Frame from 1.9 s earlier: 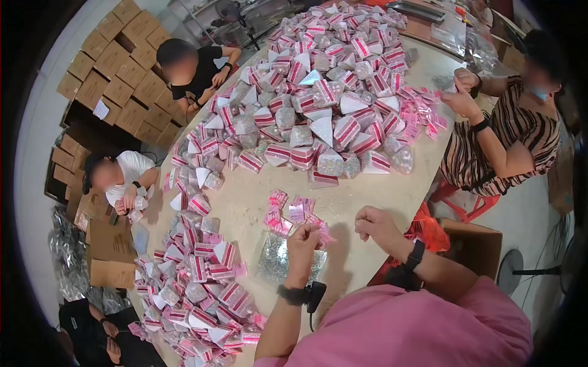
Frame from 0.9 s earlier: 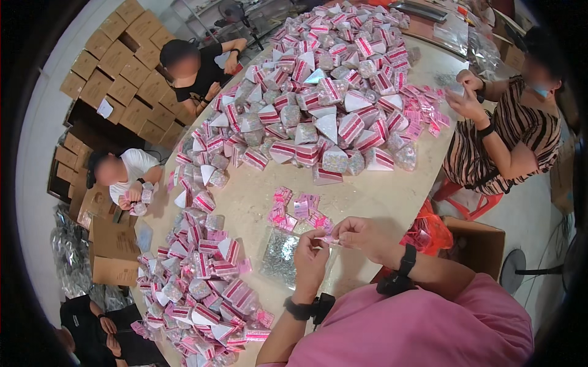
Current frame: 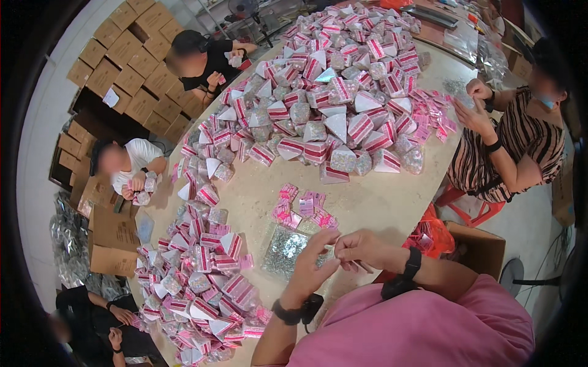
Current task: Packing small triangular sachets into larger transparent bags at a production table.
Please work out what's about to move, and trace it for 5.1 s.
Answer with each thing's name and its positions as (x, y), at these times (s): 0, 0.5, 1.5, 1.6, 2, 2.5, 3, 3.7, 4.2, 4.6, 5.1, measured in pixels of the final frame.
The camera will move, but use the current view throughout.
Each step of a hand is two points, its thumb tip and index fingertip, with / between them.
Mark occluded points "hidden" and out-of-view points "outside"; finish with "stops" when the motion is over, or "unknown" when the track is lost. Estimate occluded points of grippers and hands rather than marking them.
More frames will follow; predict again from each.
wrapped triangular cake-slice packet: (314, 152) (314, 152) (314, 152) (314, 152) (314, 152) (316, 149) (300, 214) (273, 240) (283, 241) (285, 244) (300, 241)
left hand: (338, 257)/(337, 238) (332, 261)/(327, 264) (335, 245)/(337, 256) (336, 243)/(338, 255) (308, 181)/(306, 185) (321, 162)/(310, 147) (293, 232)/(289, 218) (286, 254)/(267, 245) (294, 252)/(283, 239) (298, 252)/(287, 242) (309, 253)/(299, 236)
right hand: (336, 254)/(340, 259) (334, 259)/(334, 262) (342, 250)/(340, 247) (344, 249)/(341, 245) (373, 238)/(370, 235) (410, 236)/(409, 236) (352, 223)/(348, 220) (306, 252)/(298, 243) (309, 249)/(299, 243) (310, 247)/(301, 243) (314, 214)/(306, 213)

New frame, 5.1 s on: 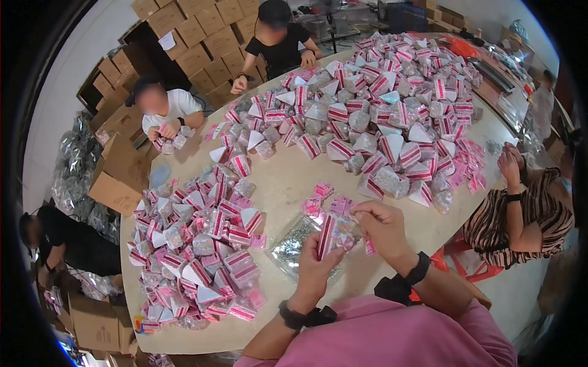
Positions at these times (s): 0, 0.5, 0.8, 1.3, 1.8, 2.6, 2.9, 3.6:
left hand: (340, 249)/(333, 231) (344, 250)/(335, 234) (343, 249)/(335, 234) (341, 253)/(336, 234) (347, 255)/(340, 238) (351, 246)/(322, 229) stops
right hand: (359, 215)/(352, 211) (358, 219)/(351, 216) (355, 221)/(349, 217) (353, 222)/(348, 219) (355, 214)/(348, 212) (362, 245)/(357, 238) (363, 242)/(358, 238) (361, 240)/(360, 239)

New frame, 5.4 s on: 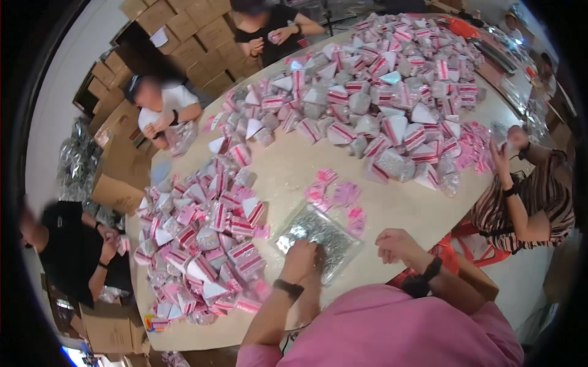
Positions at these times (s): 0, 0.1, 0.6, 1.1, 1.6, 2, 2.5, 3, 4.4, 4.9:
left hand: (316, 255)/(313, 250) (316, 255)/(312, 251) (312, 246)/(309, 248) (313, 245)/(310, 244) (303, 240)/(305, 241) (295, 243)/(297, 243) (303, 245)/(305, 242) (300, 243)/(301, 242) (360, 226)/(356, 223) (353, 209)/(351, 216)
right hand: (382, 243)/(378, 247) (381, 243)/(377, 248) (373, 246)/(370, 251) (372, 250)/(370, 254) (349, 255)/(348, 256) (324, 254)/(324, 255) (314, 242)/(315, 244) (314, 240)/(314, 242) (411, 236)/(409, 240) (400, 231)/(399, 234)

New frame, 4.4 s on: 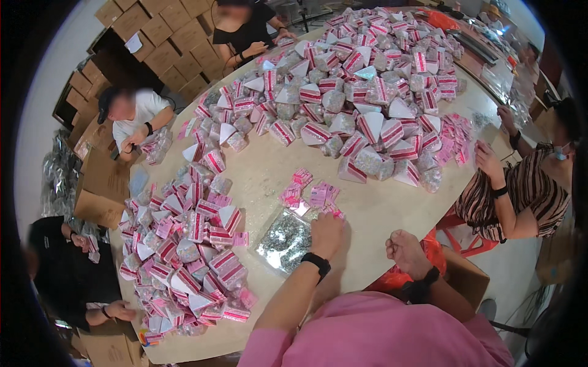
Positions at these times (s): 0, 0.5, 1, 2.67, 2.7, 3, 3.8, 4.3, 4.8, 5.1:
wrapped triangular cake-slice packet: (352, 171) (352, 171) (352, 171) (352, 171) (352, 171) (352, 171) (352, 171) (354, 178) (349, 198) (345, 210)
pink paper tag: (334, 213) (329, 218) (324, 219) (358, 262) (358, 263) (357, 274) (354, 240) (388, 261) (414, 277) (400, 274)
small stack of pink tags: (337, 215) (335, 222) (346, 228) stops
left hand: (340, 227)/(336, 225) (331, 212)/(330, 219) (322, 211)/(325, 218) (344, 260)/(350, 240) (343, 262)/(349, 243) (342, 254)/(339, 254) (346, 226)/(344, 234) (343, 178)/(348, 153) (351, 202)/(339, 183) (389, 263)/(388, 234)
right hand: (394, 235)/(392, 239) (382, 231)/(381, 234) (374, 231)/(372, 233) (346, 253)/(349, 258) (347, 254)/(349, 259) (342, 258)/(342, 258) (357, 238)/(356, 236) (406, 258)/(406, 257) (400, 249)/(393, 251) (382, 248)/(372, 244)

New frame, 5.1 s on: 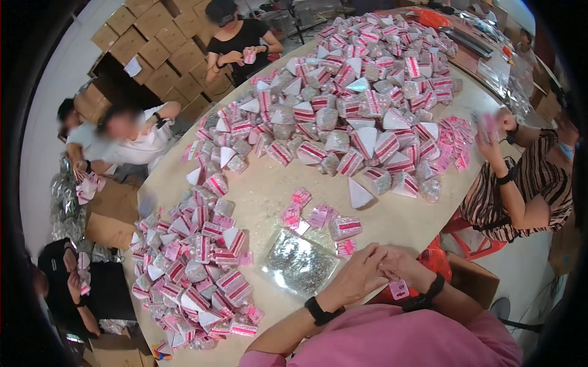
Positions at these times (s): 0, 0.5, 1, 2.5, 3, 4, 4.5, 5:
wrapped triangular cake-slice packet: (345, 228) (345, 228) (345, 228) (331, 238) (348, 252) (303, 269) (299, 271) (298, 270)
pink paper tag: (399, 289) (386, 295) hidden hidden (395, 288) hidden hidden hidden
left hand: (386, 279)/(384, 251) (360, 286)/(357, 276) (346, 269)/(347, 278) (318, 245)/(333, 232) (336, 255)/(344, 238) (309, 288)/(298, 255) (313, 286)/(289, 255) (317, 284)/(284, 254)
right hand: (380, 264)/(370, 261) (358, 277)/(348, 267) (352, 276)/(355, 273) (394, 263)/(389, 264) (384, 253)/(376, 258) (329, 284)/(324, 283) (327, 285)/(320, 281) (329, 281)/(324, 277)

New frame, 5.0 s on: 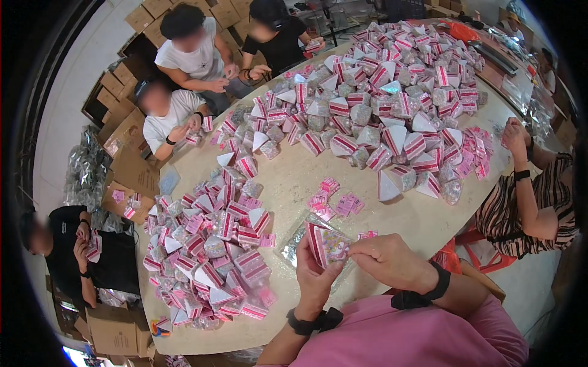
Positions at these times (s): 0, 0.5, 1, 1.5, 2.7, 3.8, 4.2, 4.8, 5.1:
left hand: (343, 261)/(313, 231) (345, 260)/(312, 231) (342, 259)/(314, 232) (340, 259)/(311, 233) (292, 273)/(280, 255) (330, 256)/(327, 252) (321, 255)/(321, 255) (307, 254)/(310, 256) (328, 255)/(326, 253)
right hand: (357, 257)/(352, 253) (356, 252)/(351, 251) (354, 254)/(350, 253) (347, 256)/(347, 250) (376, 217)/(367, 195) (359, 236)/(359, 231) (362, 239)/(362, 239) (346, 252)/(346, 251) (350, 250)/(348, 251)

